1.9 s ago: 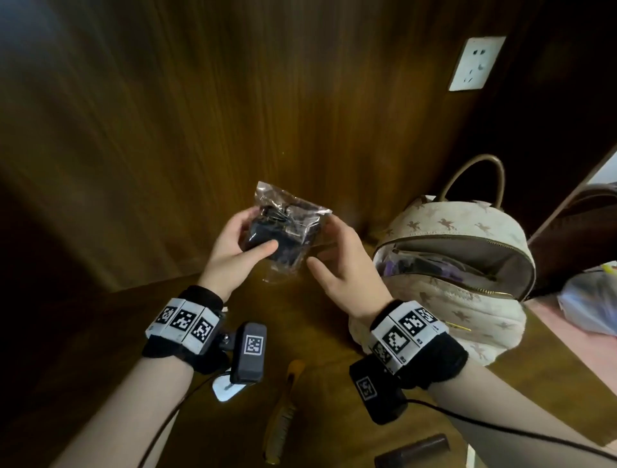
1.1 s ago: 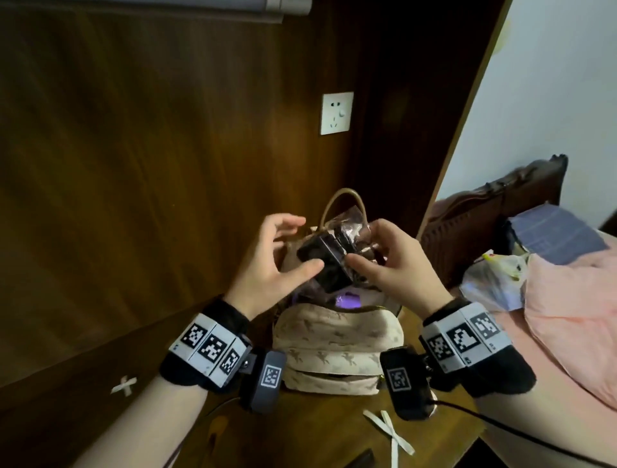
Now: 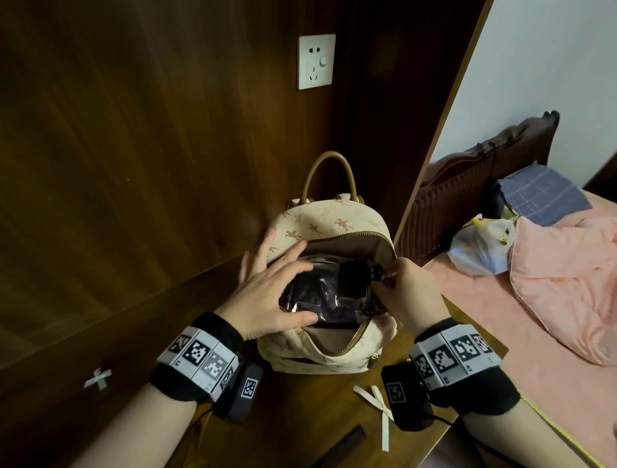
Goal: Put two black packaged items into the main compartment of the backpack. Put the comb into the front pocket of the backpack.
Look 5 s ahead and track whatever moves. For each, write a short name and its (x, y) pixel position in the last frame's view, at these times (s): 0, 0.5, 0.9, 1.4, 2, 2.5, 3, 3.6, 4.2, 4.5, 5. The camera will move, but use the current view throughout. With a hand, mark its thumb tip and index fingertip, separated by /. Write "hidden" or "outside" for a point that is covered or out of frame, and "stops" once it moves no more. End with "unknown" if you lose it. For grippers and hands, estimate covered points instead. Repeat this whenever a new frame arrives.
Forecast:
black item in clear plastic bag: (330, 289) (328, 291) (325, 290) (329, 286) (330, 286) (332, 285) (297, 273) stops
orange-brown comb: outside outside outside outside outside outside outside outside outside outside (191, 445)
left hand: (317, 320)/(318, 268) (317, 312)/(304, 289) (321, 317)/(304, 292) (319, 301)/(307, 290) (312, 289)/(309, 296) (310, 286)/(306, 295) (300, 276)/(314, 281) (237, 283)/(246, 278) (177, 384)/(178, 376) (203, 424)/(196, 408) (213, 429)/(216, 412)
right hand: (375, 279)/(384, 271) (366, 286)/(372, 274) (358, 291)/(362, 284) (355, 303)/(366, 279) (379, 296)/(372, 301) (380, 296)/(371, 298) (379, 289)/(375, 273) (323, 280)/(312, 277) (215, 372)/(203, 369) (225, 385)/(216, 381) (247, 398)/(236, 393)

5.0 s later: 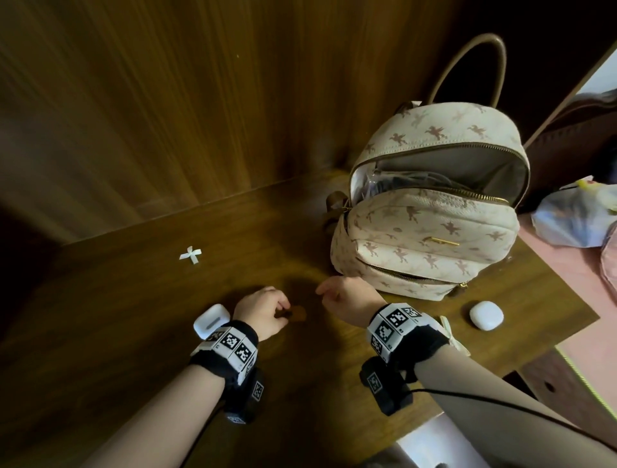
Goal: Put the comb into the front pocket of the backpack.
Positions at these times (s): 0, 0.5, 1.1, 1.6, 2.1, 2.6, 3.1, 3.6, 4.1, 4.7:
orange-brown comb: (285, 317) (332, 302) (400, 286) (412, 281) (430, 286) (427, 285) (407, 276) hidden hidden hidden
left hand: (288, 315)/(291, 303) (320, 279)/(329, 260) (358, 265)/(358, 260) (362, 259)/(366, 258) (384, 273)/(386, 268) (382, 272)/(385, 270) (373, 284)/(384, 261) (371, 280)/(383, 265) (369, 285)/(375, 274) (370, 283)/(377, 277)
right hand: (326, 296)/(314, 290) (345, 296)/(337, 287) (421, 286)/(411, 280) (431, 301)/(419, 281) (433, 307)/(419, 280) (416, 311)/(405, 272) (405, 304)/(395, 265) (405, 307)/(391, 275) (398, 312)/(392, 277) (401, 312)/(392, 276)

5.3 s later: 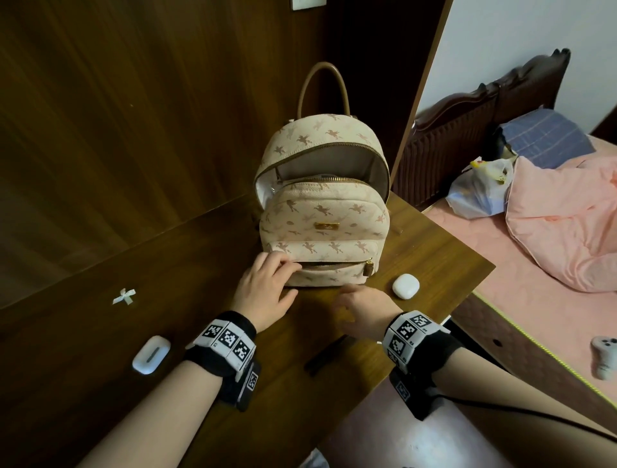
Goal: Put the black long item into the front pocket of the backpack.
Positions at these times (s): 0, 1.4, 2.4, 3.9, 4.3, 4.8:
long black comb: (330, 354) (313, 292) (321, 266) hidden hidden hidden
large white ribbon bow: (381, 335) (381, 335) (381, 335) (381, 335) (381, 335) (377, 312)
left hand: (295, 291)/(297, 269) (284, 292)/(288, 289) (297, 265)/(297, 263) (297, 294)/(299, 271) (302, 292)/(300, 268) (294, 302)/(298, 273)
right hand: (335, 321)/(328, 308) (329, 295)/(324, 287) (344, 298)/(339, 299) (343, 304)/(347, 310) (349, 292)/(354, 292) (381, 311)/(383, 307)

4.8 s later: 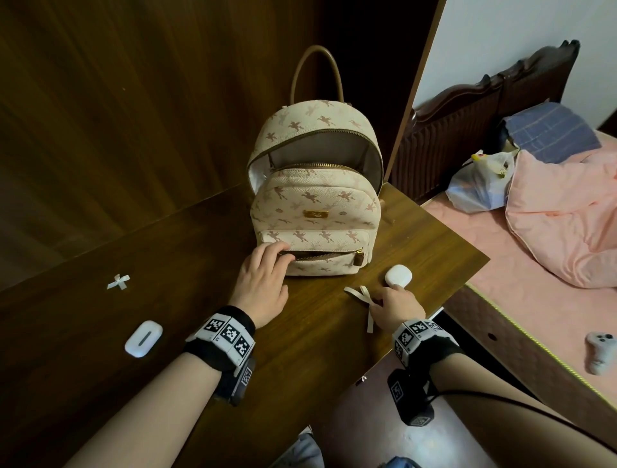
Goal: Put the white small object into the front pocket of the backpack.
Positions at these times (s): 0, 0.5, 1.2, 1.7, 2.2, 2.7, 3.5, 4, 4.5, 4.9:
large white ribbon bow: (368, 301) (361, 306) (325, 262) (319, 249) (321, 250) (337, 259) (329, 257) (325, 257) (316, 255) hidden
left hand: (285, 289)/(289, 261) (283, 290)/(289, 260) (309, 263)/(307, 249) (308, 252)/(305, 249) (311, 252)/(308, 250) (323, 255)/(319, 258) (315, 256)/(319, 253) (311, 259)/(318, 254) (306, 266)/(310, 255) (307, 269)/(322, 256)
right hand: (372, 300)/(375, 297) (364, 304)/(362, 302) (329, 263)/(326, 259) (324, 263)/(324, 257) (328, 273)/(318, 260) (331, 286)/(318, 260) (330, 291)/(319, 258) (334, 297)/(322, 267) (325, 292)/(324, 254) (333, 306)/(324, 255)

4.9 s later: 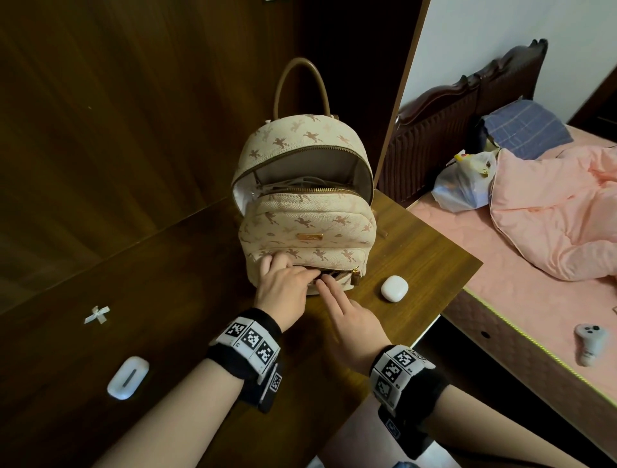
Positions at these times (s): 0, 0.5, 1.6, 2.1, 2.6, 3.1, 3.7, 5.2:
small white ribbon bow: (97, 315) (97, 315) (97, 315) (97, 315) (97, 314) (106, 314) (191, 271) (326, 272)
left hand: (302, 290)/(317, 275) (296, 302)/(308, 279) (271, 291)/(273, 277) (154, 288)/(151, 277) (94, 318)/(88, 309) (108, 312)/(106, 316) (187, 271)/(192, 265) (318, 269)/(320, 266)
right hand: (331, 328)/(319, 275) (330, 315)/(318, 274) (327, 297)/(312, 288) (263, 289)/(258, 289) (244, 288)/(240, 281) (249, 285)/(248, 282) (256, 294)/(249, 288) (334, 323)/(337, 323)

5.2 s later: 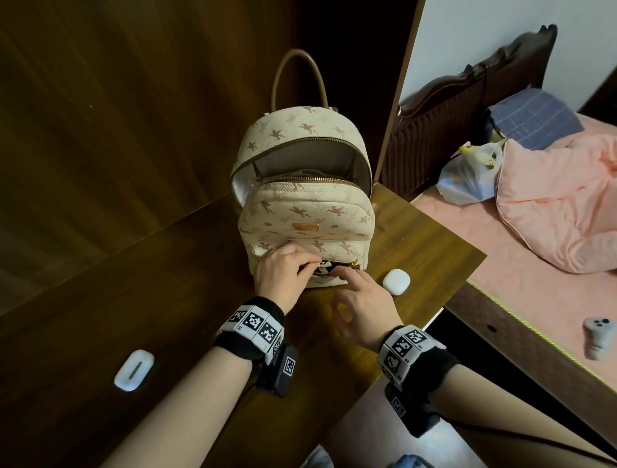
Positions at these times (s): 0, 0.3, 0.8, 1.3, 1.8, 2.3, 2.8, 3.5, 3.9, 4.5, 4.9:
white rounded earbud case: (396, 282) (396, 282) (396, 282) (396, 282) (396, 282) (396, 282) (392, 282) (386, 286) (369, 258) (306, 260) (293, 263)
left hand: (317, 262)/(320, 260) (324, 261)/(322, 259) (321, 257)/(323, 258) (327, 258)/(326, 254) (317, 273)/(321, 264) (298, 285)/(302, 267) (288, 285)/(287, 273) (292, 293)/(289, 274) (291, 296)/(289, 272) (271, 277)/(271, 271) (273, 276)/(269, 274)
right hand: (334, 317)/(337, 316) (338, 324)/(340, 321) (340, 327)/(342, 326) (344, 328)/(347, 326) (336, 315)/(343, 314) (361, 296)/(367, 296) (389, 282)/(393, 264) (372, 284)/(382, 275) (352, 261)/(364, 241) (306, 267)/(308, 250) (295, 271)/(299, 258)

